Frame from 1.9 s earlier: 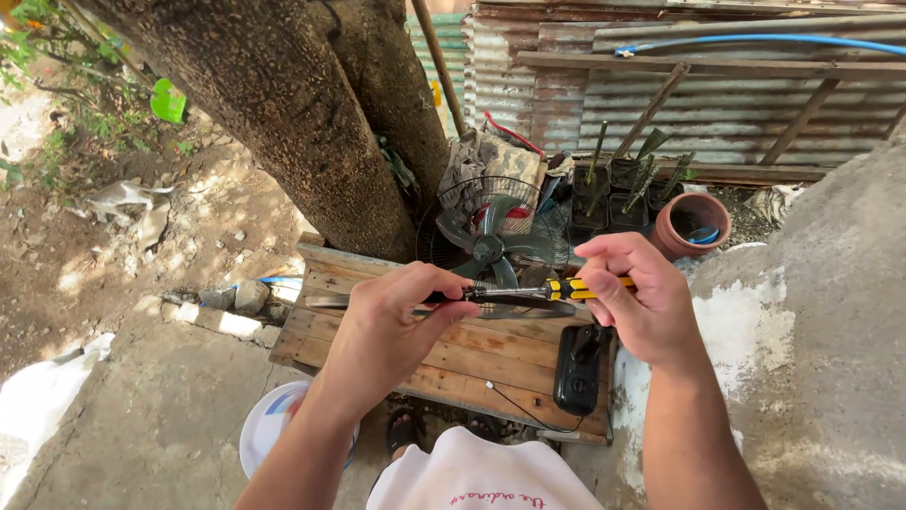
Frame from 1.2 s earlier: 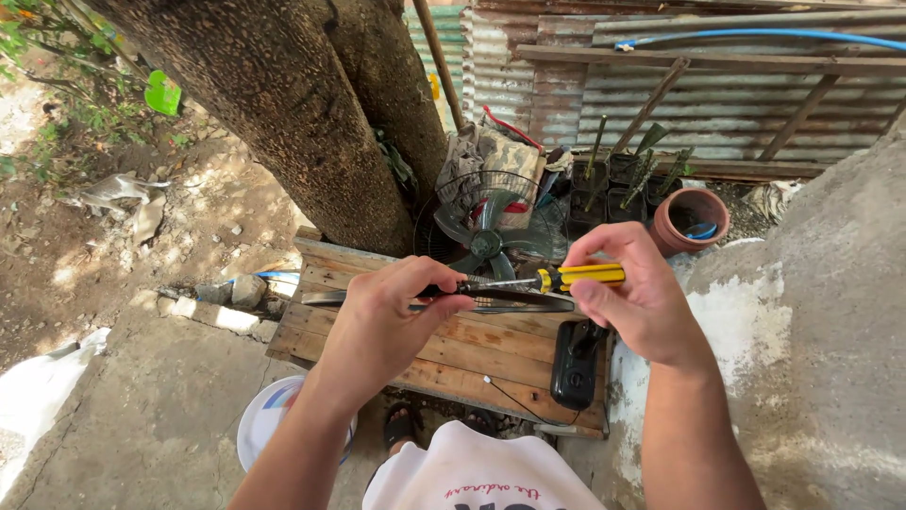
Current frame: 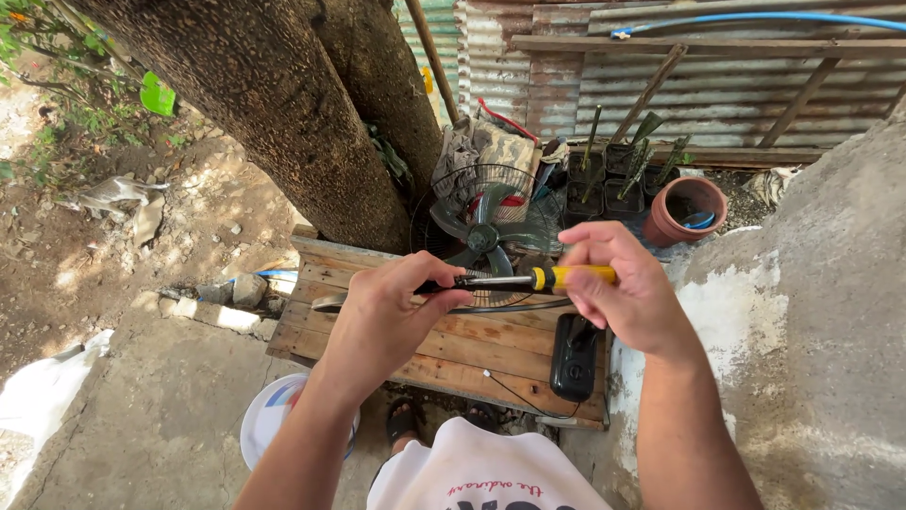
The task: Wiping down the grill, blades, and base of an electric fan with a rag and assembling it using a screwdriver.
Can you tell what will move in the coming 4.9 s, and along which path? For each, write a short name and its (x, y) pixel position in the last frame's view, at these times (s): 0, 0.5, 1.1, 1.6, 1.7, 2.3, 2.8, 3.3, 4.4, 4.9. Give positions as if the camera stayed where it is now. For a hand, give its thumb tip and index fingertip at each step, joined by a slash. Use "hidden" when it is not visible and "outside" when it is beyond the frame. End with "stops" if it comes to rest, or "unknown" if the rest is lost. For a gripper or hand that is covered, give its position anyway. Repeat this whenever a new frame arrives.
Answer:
yellow and black screwdriver: (545, 279) (529, 271) (438, 293) (421, 284) (416, 281) (416, 309) (444, 326) (460, 327) stops
thin black grill rim ring: (450, 297) (446, 302) (373, 333) (358, 280) (354, 275) (329, 294) (345, 313) (357, 317) (362, 330) (362, 330)
round black wire fan grill: (483, 238) (483, 238) (483, 238) (483, 238) (483, 238) (483, 238) (483, 238) (483, 238) (520, 214) (519, 215)
grey five-blade fan propeller: (483, 238) (483, 238) (483, 238) (483, 238) (483, 238) (483, 238) (483, 238) (483, 238) (514, 226) (513, 228)
left hand: (466, 298)/(448, 284) (457, 294)/(440, 278) (394, 294)/(397, 281) (358, 274)/(357, 262) (354, 273)/(355, 261) (373, 320)/(373, 314) (419, 345)/(414, 327) (443, 330)/(433, 318) (456, 280)/(447, 282) (457, 280)/(449, 282)
right hand: (570, 285)/(565, 250) (554, 275)/(541, 257) (436, 311)/(442, 303) (430, 275)/(423, 280) (425, 275)/(421, 279) (425, 311)/(423, 314) (446, 331)/(448, 323) (460, 341)/(467, 331) (567, 287)/(573, 284) (558, 293)/(564, 282)

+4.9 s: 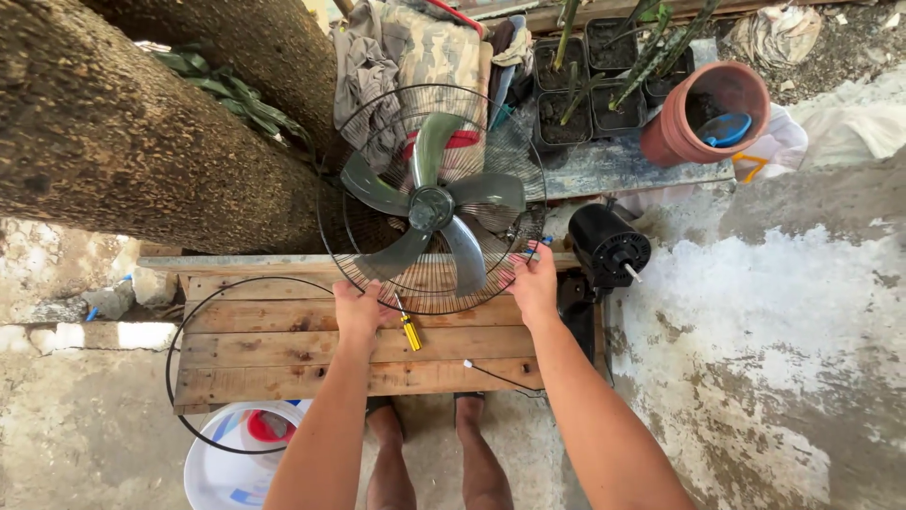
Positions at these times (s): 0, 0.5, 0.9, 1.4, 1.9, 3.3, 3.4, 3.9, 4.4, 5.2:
round black wire fan grill: (432, 201) (433, 228) (380, 315) (220, 465) outside (90, 399) (93, 400) (97, 398) (100, 403) (83, 413)
grey five-blade fan propeller: (430, 208) (434, 233) (379, 320) (220, 464) outside (102, 401) (105, 403) (107, 398) (110, 402) (95, 412)
red plastic water dipper: (270, 425) (270, 425) (270, 425) (270, 425) (270, 425) (270, 425) (270, 425) (270, 425) (296, 368) (316, 358)
left hand: (374, 280)/(363, 285) (389, 320)/(365, 299) (352, 418)/(328, 395) outside outside (132, 471)/(130, 468) (136, 470)/(133, 469) (139, 466)/(136, 464) (146, 467)/(144, 466) (132, 478)/(129, 478)
right hand: (517, 261)/(523, 242) (430, 280)/(436, 233) (377, 333)/(369, 302) (243, 492)/(203, 483) outside (282, 398)/(284, 382) (294, 394)/(289, 382) (277, 383)/(286, 386) (310, 394)/(315, 394) (327, 391)/(329, 379)

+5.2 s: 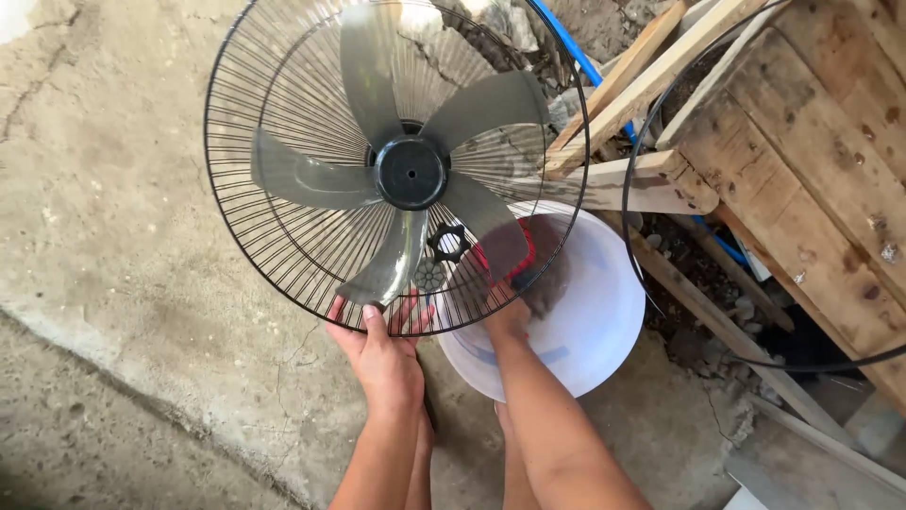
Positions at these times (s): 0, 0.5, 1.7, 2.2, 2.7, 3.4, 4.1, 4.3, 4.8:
round black wire fan grill: (399, 163) (372, 154) outside outside outside outside hidden outside outside
grey five-blade fan propeller: (411, 173) (387, 165) outside outside outside outside hidden outside outside
red plastic water dipper: (504, 252) (511, 286) hidden hidden hidden hidden hidden hidden hidden
left hand: (370, 308)/(345, 295) (335, 318)/(305, 300) (279, 178)/(281, 175) outside outside outside outside outside outside
right hand: (497, 299)/(501, 285) (529, 309)/(527, 333) unknown

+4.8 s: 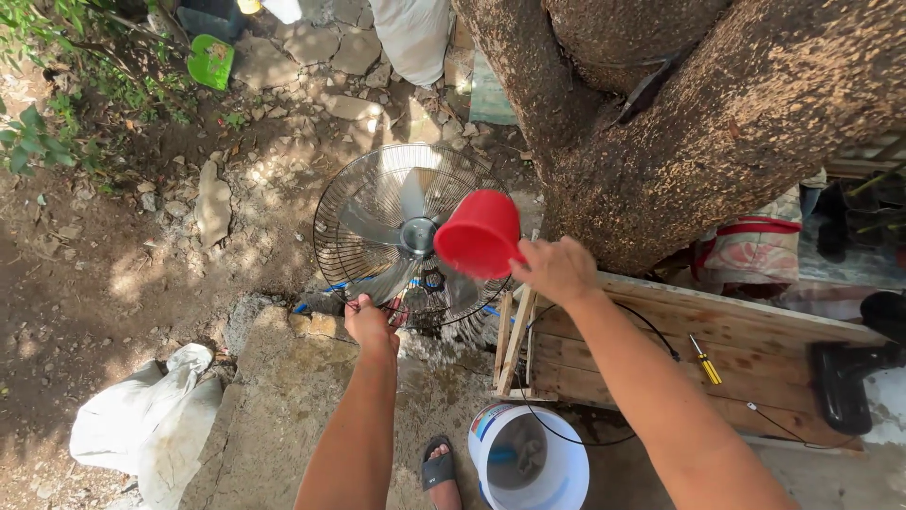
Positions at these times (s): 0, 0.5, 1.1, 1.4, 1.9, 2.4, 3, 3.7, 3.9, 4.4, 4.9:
round black wire fan grill: (415, 237) (421, 237) (426, 234) (424, 235) (424, 249) (430, 261) (433, 263) (435, 258) (443, 253) (446, 262) (441, 297)
grey five-blade fan propeller: (419, 237) (425, 237) (436, 239) (426, 238) (429, 252) (436, 263) (433, 263) (437, 244) (440, 240) (443, 258) (449, 294)
red plastic water dipper: (478, 235) (476, 128) (390, 243) (479, 301) (545, 418) (544, 447) stops
left hand: (363, 296)/(367, 297) (365, 293)/(369, 293) (369, 291)/(374, 294) (373, 299)/(377, 301) (384, 321)/(384, 322) (393, 333)/(393, 332) (382, 333)/(389, 333) (377, 319)/(391, 320) (378, 316)/(395, 318) (389, 325)/(404, 322) (396, 361)/(407, 354)
right hand: (511, 262)/(529, 255) (501, 180)/(503, 170) (437, 290)/(437, 277) (496, 356)/(502, 348) (567, 450)/(576, 443) (528, 370)/(526, 352) (465, 290)/(470, 257) (471, 248)/(460, 226) (464, 276)/(453, 251) (479, 351)/(476, 341) (528, 443)/(530, 442)

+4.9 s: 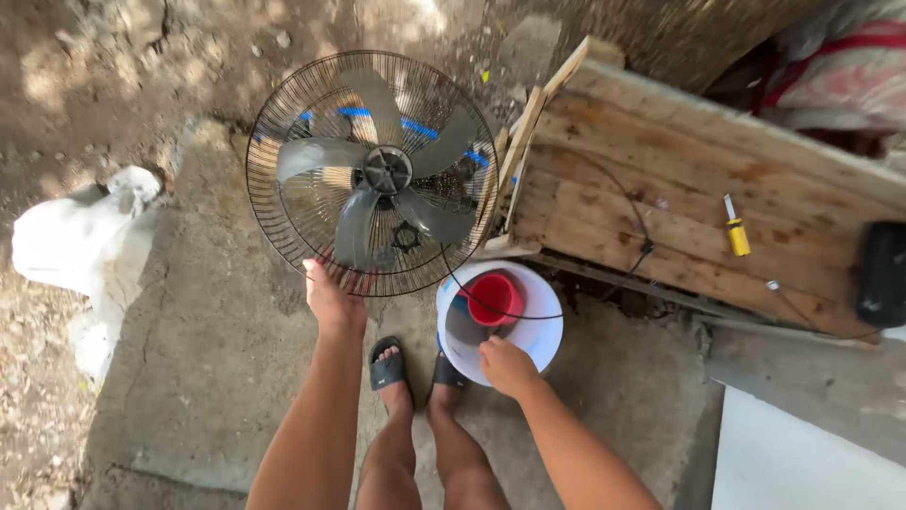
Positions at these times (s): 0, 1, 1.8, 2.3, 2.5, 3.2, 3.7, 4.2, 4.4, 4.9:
round black wire fan grill: (374, 174) (388, 203) (387, 214) (389, 220) (387, 219) (395, 233) (374, 211) (312, 115) (318, 82) (314, 72)
grey five-blade fan propeller: (386, 170) (395, 205) (396, 211) (402, 213) (401, 211) (410, 221) (393, 198) (331, 108) (340, 78) (335, 54)
red plastic water dipper: (494, 299) (494, 299) (472, 296) (482, 350) (495, 367) (550, 443) (545, 386) (501, 152) (448, 48) outside
left hand: (306, 260)/(329, 250) (335, 286)/(355, 278) (337, 295)/(355, 285) (331, 303)/(349, 293) (329, 307)/(347, 296) (323, 327)/(344, 314) (295, 310)/(321, 300) (281, 219)/(263, 209) (285, 194)/(263, 179) (277, 177)/(262, 162)
right hand: (483, 357)/(485, 356) (477, 276)/(468, 262) (479, 314)/(483, 320) (504, 364)/(513, 376) (518, 381)/(522, 395) (574, 450)/(585, 464) (574, 398)/(581, 414) (545, 197)/(547, 210) (495, 109)/(520, 153) outside/(474, 34)

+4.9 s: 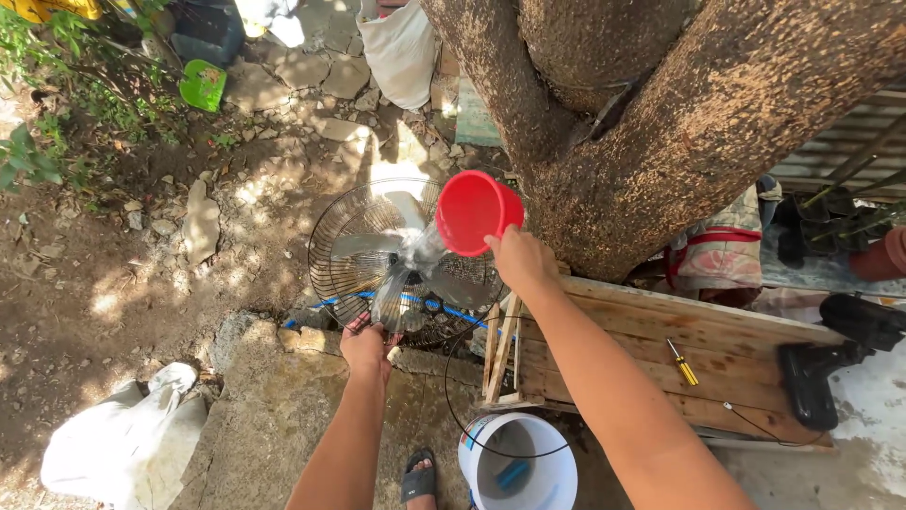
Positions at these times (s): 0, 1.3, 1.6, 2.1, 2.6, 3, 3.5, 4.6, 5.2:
thin black grill rim ring: (522, 385) (522, 385) (522, 385) (522, 385) (522, 385) (522, 385) (522, 385) (469, 353) (466, 345)
round black wire fan grill: (406, 262) (418, 245) (424, 238) (416, 229) (425, 238) (436, 258) (442, 292) (448, 323) (450, 329)
grey five-blade fan propeller: (419, 252) (427, 239) (435, 233) (420, 217) (435, 233) (446, 253) (450, 288) (454, 315) (456, 321)
red plastic water dipper: (477, 213) (470, 195) (456, 191) (420, 237) (492, 335) (507, 461) (509, 463) (492, 431) (492, 431)
left hand: (379, 324)/(369, 315) (385, 303)/(376, 293) (389, 300)/(381, 289) (386, 295)/(377, 286) (396, 303)/(384, 295) (412, 330)/(399, 321) (426, 362)/(414, 357) (430, 389)/(419, 382) (429, 395)/(418, 388)
right hand: (489, 236)/(507, 249) (478, 225)/(499, 222) (470, 233)/(487, 230) (475, 273)/(465, 258) (518, 383)/(521, 367) (544, 479)/(558, 480) (525, 477)/(522, 466) (529, 371)/(525, 352) (531, 349)/(525, 345)

